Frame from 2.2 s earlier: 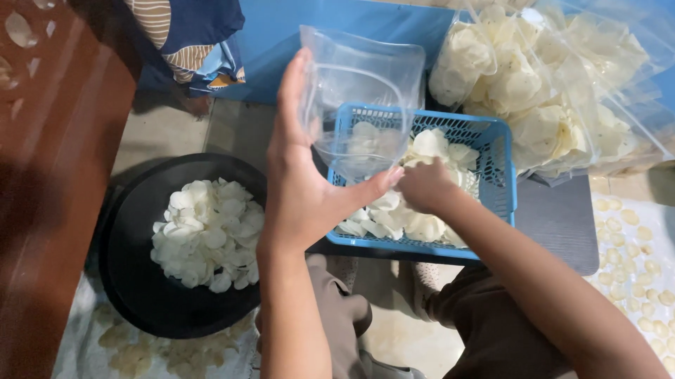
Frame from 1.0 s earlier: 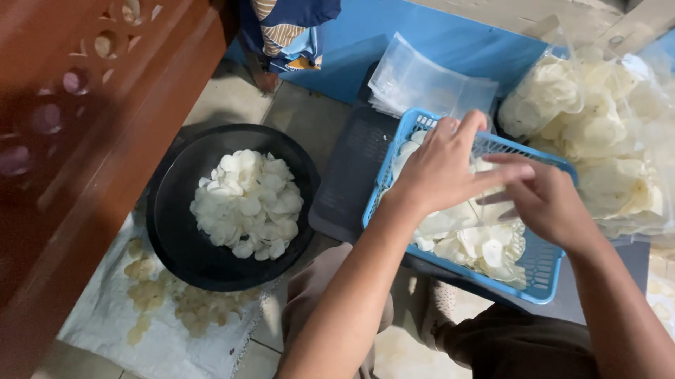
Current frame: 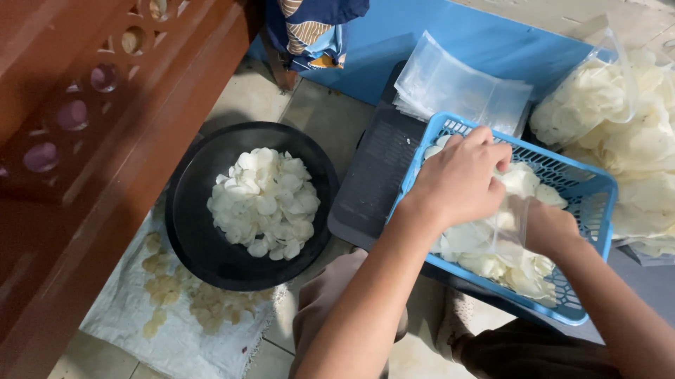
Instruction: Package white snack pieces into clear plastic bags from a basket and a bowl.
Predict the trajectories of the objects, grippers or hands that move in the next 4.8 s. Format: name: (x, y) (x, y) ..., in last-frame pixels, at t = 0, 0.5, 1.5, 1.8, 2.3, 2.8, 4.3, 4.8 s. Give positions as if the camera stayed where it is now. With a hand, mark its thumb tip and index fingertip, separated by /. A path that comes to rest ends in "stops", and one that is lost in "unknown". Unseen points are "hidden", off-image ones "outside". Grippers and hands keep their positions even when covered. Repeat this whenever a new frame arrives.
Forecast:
clear plastic zip bag: (490, 216) (497, 217) (496, 224) (497, 228) (499, 220) (501, 225) (509, 220) (519, 219)
round white chip: hidden hidden hidden hidden (552, 173) (517, 196) hidden hidden
left hand: (485, 183)/(495, 176) (492, 179)/(506, 178) (494, 176)/(510, 176) (495, 177)/(510, 180) (494, 176)/(510, 177) (488, 177)/(510, 177) (488, 176)/(513, 171) (507, 169)/(523, 163)
right hand: (495, 235)/(516, 206) (549, 202)/(547, 196) (545, 181)/(539, 181) (512, 251)/(506, 221) (560, 181)/(563, 177) (532, 190)/(534, 195) (562, 183)/(565, 182) (581, 190)/(591, 201)

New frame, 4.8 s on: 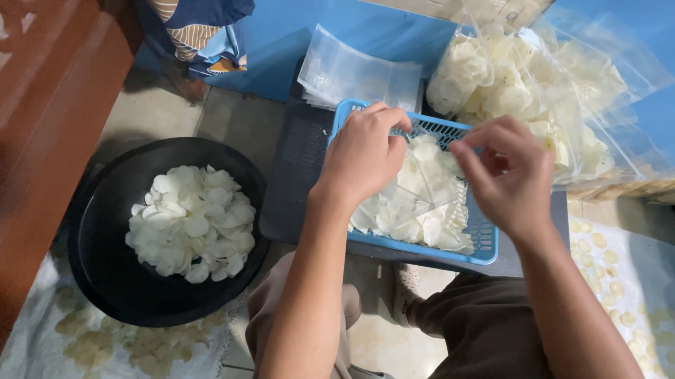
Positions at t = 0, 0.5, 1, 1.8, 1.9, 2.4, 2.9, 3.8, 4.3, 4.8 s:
clear plastic zip bag: (411, 184) (444, 141) (513, 94) (499, 134) (515, 130) (493, 175) (498, 189) (552, 180) (579, 176) (552, 167)
small stack of white chips: hidden (427, 177) (446, 140) (474, 190) hidden hidden hidden (471, 155) (467, 150) (457, 141)
left hand: (391, 142)/(404, 135) (400, 100)/(416, 83) (435, 139)/(394, 68) (481, 114)/(458, 56) (499, 115)/(493, 62) (458, 125)/(484, 103) (477, 143)/(502, 128) (416, 141)/(381, 124) (409, 119)/(436, 104) (458, 127)/(472, 103)
right hand: (451, 149)/(459, 156) (415, 210)/(414, 140) (468, 156)/(468, 112) (483, 171)/(505, 98) (474, 182)/(514, 82) outside (576, 169)/(572, 156) (549, 204)/(539, 130) (565, 214)/(514, 156) (500, 210)/(477, 148)

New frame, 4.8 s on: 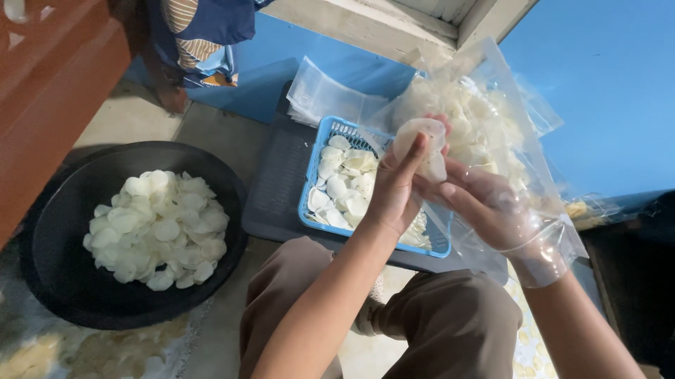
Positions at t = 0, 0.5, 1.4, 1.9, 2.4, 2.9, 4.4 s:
clear plastic zip bag: (480, 163) (486, 168) (497, 169) (495, 172) (497, 174) (452, 212) (393, 156)
small stack of white chips: (420, 145) (418, 162) (425, 152) (423, 152) (411, 141) hidden hidden
left hand: (422, 132)/(429, 121) (358, 120)/(451, 121) (405, 134)/(449, 112) (377, 129)/(454, 110) (420, 140)/(447, 120) (484, 305)/(505, 166) (428, 189)/(373, 87)
right hand: (449, 194)/(432, 153) (454, 193)/(437, 146) (460, 190)/(443, 128) (456, 193)/(439, 143) (453, 195)/(440, 136) (436, 192)/(413, 166) (475, 104)/(486, 102)

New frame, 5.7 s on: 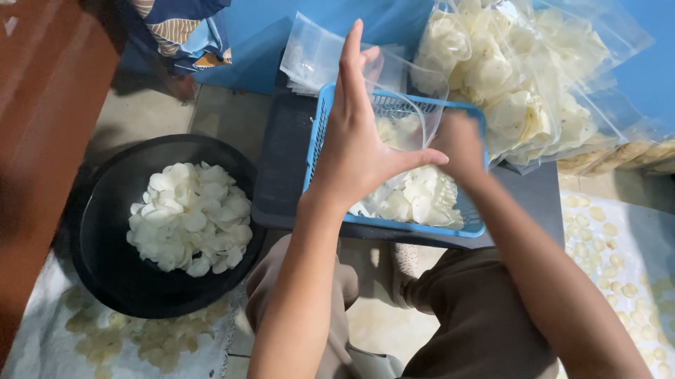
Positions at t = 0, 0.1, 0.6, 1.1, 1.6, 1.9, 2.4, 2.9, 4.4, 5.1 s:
clear plastic zip bag: (401, 111) (397, 115) (401, 116) (394, 94) (402, 106) (415, 122) (423, 121) (408, 159) (439, 120) (384, 101)
left hand: (446, 162)/(358, 33) (449, 164)/(359, 36) (456, 161)/(353, 33) (450, 140)/(346, 28) (453, 153)/(361, 31) (463, 163)/(380, 37) (464, 164)/(389, 34) (425, 118)/(352, 32) (450, 178)/(411, 56) (420, 154)/(335, 48)
right hand: (424, 139)/(423, 136) (469, 96)/(469, 92) (455, 38)/(459, 42) (422, 161)/(427, 149) (424, 159)/(425, 151) (518, 44)/(565, 38) (434, 91)/(442, 87) (483, 62)/(476, 64) (525, 76)/(538, 49) (378, 155)/(376, 146)

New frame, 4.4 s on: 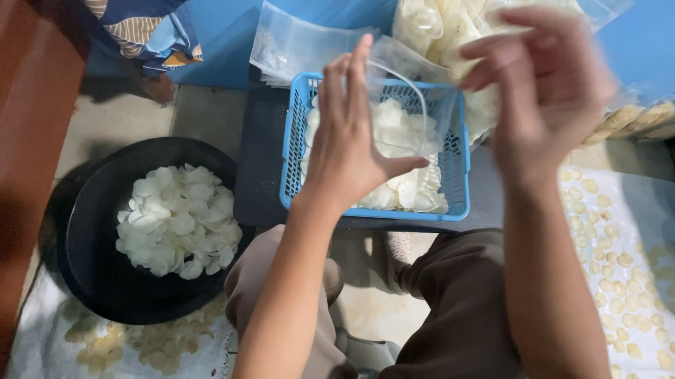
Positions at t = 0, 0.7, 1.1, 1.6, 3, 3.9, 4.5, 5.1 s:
clear plastic zip bag: (406, 105) (344, 89) (375, 99) (363, 91) (308, 84) (345, 94) (392, 96) (349, 93)
left hand: (426, 164)/(368, 40) (389, 142)/(284, 36) (417, 154)/(328, 49) (407, 142)/(314, 41) (362, 84)/(247, 38) (396, 138)/(296, 46) (432, 156)/(345, 45) (405, 101)/(295, 23)
right hand: (485, 53)/(495, 22) (357, 145)/(355, 136) (470, 15)/(461, 16) (424, 81)/(419, 76) (365, 182)/(347, 125) (427, 94)/(421, 94) (417, 61)/(435, 26) (454, 74)/(363, 76)

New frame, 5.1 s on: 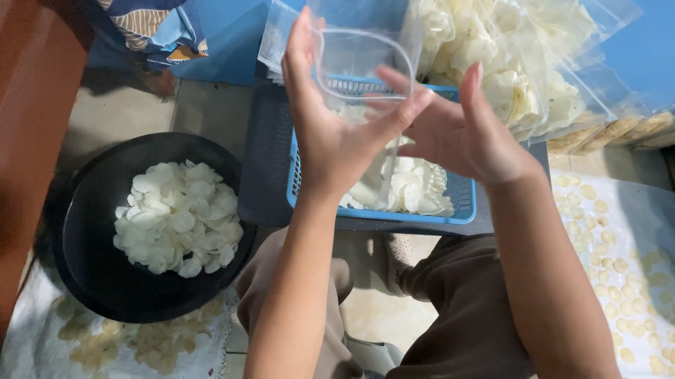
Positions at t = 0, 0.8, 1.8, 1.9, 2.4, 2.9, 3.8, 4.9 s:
clear plastic zip bag: (364, 89) (364, 87) (362, 97) (365, 98) (384, 110) (392, 111) (336, 98) (358, 87)
large round white chip: hidden hidden hidden hidden (483, 21) (409, 81) hidden hidden
left hand: (421, 99)/(311, 16) (419, 102)/(306, 16) (401, 136)/(312, 63) (402, 138)/(315, 62) (416, 152)/(338, 71) (421, 157)/(347, 66) (368, 79)/(263, 26) (400, 126)/(303, 51)
right hand: (477, 72)/(377, 72) (376, 170)/(362, 91) (394, 146)/(399, 135) (402, 143)/(408, 142) (488, 35)/(489, 32) (427, 74)/(423, 65) (385, 181)/(370, 93) (414, 165)/(412, 171)

